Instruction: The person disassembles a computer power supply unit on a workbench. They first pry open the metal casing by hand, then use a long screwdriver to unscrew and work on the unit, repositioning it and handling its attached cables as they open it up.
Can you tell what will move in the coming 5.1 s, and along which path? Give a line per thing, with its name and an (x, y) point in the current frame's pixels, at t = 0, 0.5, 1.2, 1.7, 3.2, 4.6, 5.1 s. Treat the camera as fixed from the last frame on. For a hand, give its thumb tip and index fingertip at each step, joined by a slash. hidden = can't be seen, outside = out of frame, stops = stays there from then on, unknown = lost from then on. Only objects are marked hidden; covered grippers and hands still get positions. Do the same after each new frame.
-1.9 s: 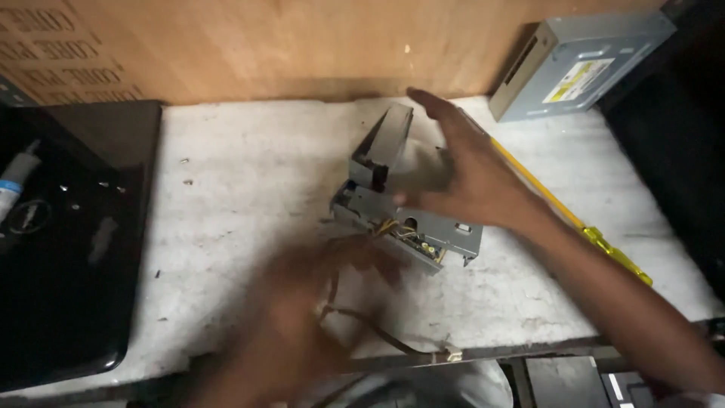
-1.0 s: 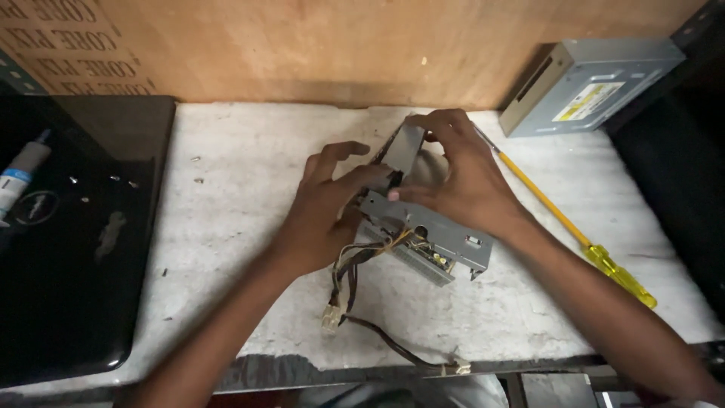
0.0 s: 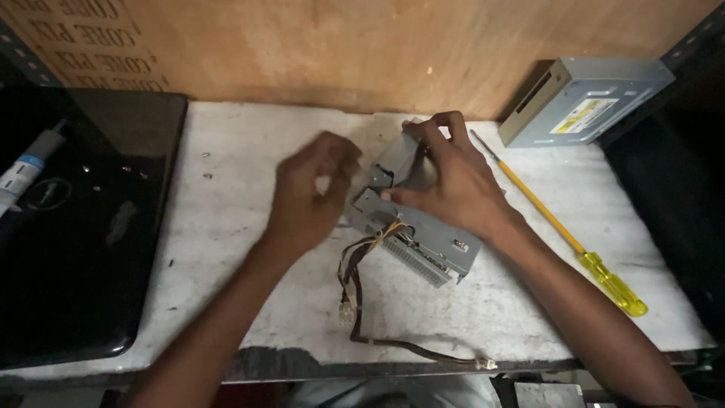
grey metal power supply with raised bracket and yellow-black cables: (417, 218) (416, 216) (419, 215) (418, 212) (409, 208) (434, 201) (428, 211)
left hand: (339, 176)/(355, 159) (355, 216)/(365, 195) (349, 213)/(358, 195) (343, 213)/(358, 194) (339, 212)/(354, 192) (394, 236)/(388, 169) (354, 239)/(375, 191)
right hand: (389, 200)/(411, 128) (396, 210)/(420, 129) (442, 302)/(433, 205) (436, 297)/(431, 204) (423, 285)/(419, 196) (464, 242)/(467, 178) (465, 259)/(457, 185)

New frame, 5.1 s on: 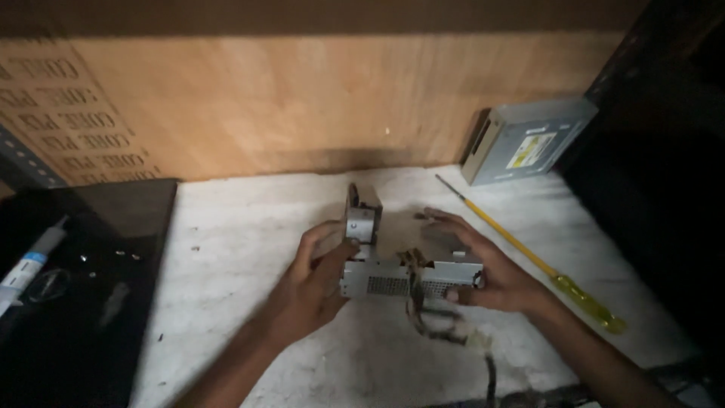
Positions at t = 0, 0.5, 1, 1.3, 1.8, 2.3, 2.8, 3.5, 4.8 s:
grey metal power supply with raised bracket and yellow-black cables: (406, 256) (395, 259) (390, 265) (386, 265) (387, 268) stops
left hand: (341, 292)/(354, 244) (323, 296)/(339, 257) (383, 346)/(372, 319) (387, 341)/(384, 315) (389, 347)/(384, 319) (412, 345)/(400, 319) (327, 246)/(332, 207) (334, 253)/(346, 211) (388, 333)/(385, 309)
right hand: (448, 298)/(429, 228) (429, 316)/(416, 242) (429, 333)/(409, 248) (430, 330)/(407, 245) (434, 333)/(407, 249) (431, 334)/(404, 249) (369, 275)/(367, 193) (362, 274)/(358, 198) (367, 272)/(360, 201)

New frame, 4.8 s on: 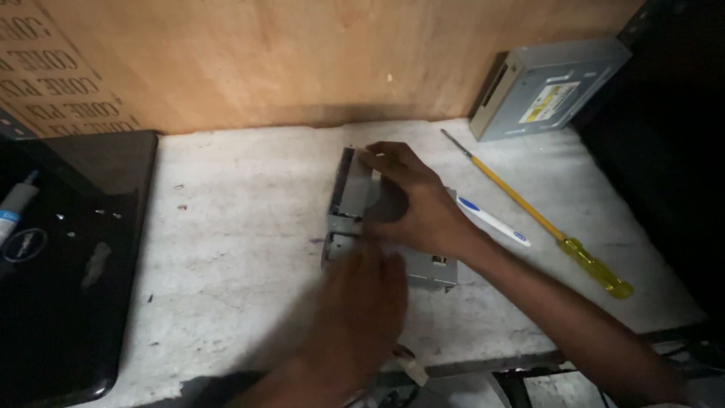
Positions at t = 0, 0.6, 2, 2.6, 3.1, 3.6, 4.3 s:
left hand: (388, 292)/(385, 269) (327, 210)/(340, 176) (336, 245)/(331, 175) (323, 252)/(337, 186) (338, 252)/(339, 181) (336, 255)/(340, 182) (351, 260)/(337, 181)
right hand: (366, 231)/(360, 156) (360, 234)/(361, 156) (462, 127)/(488, 84) (423, 291)/(397, 199) (423, 292)/(390, 207) (422, 292)/(387, 207) (423, 294)/(382, 211)

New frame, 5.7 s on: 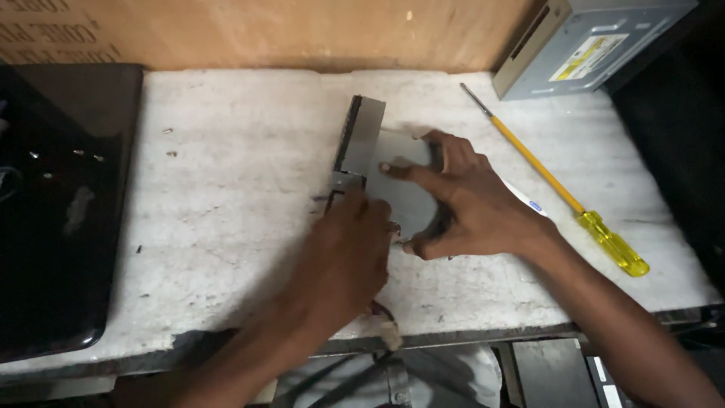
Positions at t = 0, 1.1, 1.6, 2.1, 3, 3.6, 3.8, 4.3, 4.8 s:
left hand: (380, 244)/(383, 224) (379, 158)/(343, 139) (371, 149)/(339, 131) (370, 141)/(340, 133) (304, 262)/(315, 242) (339, 245)/(339, 222) (326, 243)/(335, 227) (168, 201)/(160, 179) (51, 158)/(55, 132)

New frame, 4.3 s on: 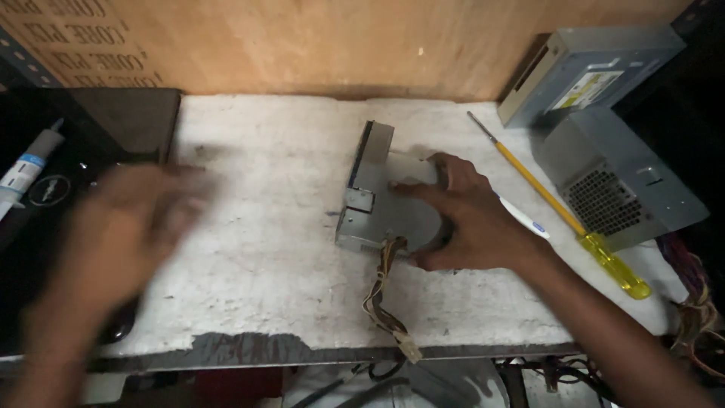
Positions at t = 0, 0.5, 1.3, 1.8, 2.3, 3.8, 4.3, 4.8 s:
long yellow screwdriver: (555, 205) (555, 205) (555, 205) (555, 205) (555, 205) (555, 176) (554, 164) (546, 156)
left hand: (194, 210)/(188, 190) (89, 168)/(96, 145) (125, 159)/(104, 147) (382, 188)/(403, 180) (426, 213)/(435, 206) (436, 224)/(439, 218) stops
right hand: (414, 265)/(394, 190) (419, 263)/(396, 188) (411, 264)/(395, 189) (420, 265)/(397, 188) (415, 265)/(419, 175) (556, 187)/(545, 160) (546, 164)/(550, 160) (541, 164)/(547, 162)

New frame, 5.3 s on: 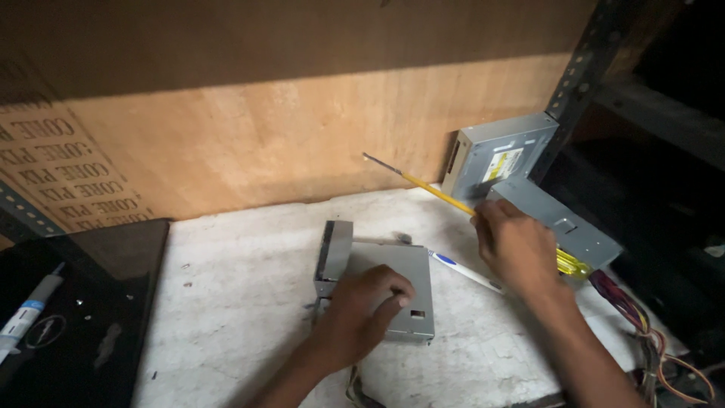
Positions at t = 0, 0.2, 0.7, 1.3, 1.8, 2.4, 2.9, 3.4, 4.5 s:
long yellow screwdriver: (476, 214) (453, 208) (422, 235) (420, 237) (419, 238) (416, 240) (417, 240) (478, 219) (481, 267)
small silver screw: hidden hidden (280, 213) (279, 215) (280, 216) (279, 217) (282, 214) hidden (402, 302)
left hand: (401, 301)/(403, 296) (309, 243)/(314, 238) (278, 219)/(274, 213) (280, 222)/(276, 215) (281, 222)/(277, 215) (280, 223)/(273, 204) (282, 221)/(279, 211) (285, 227)/(282, 221) (402, 309)/(399, 303)
right hand: (478, 222)/(482, 216) (466, 223)/(468, 211) (441, 248)/(437, 230) (438, 250)/(434, 231) (437, 250)/(432, 232) (434, 254)/(430, 235) (434, 253)/(431, 233) (491, 238)/(492, 233) (408, 312)/(409, 303)

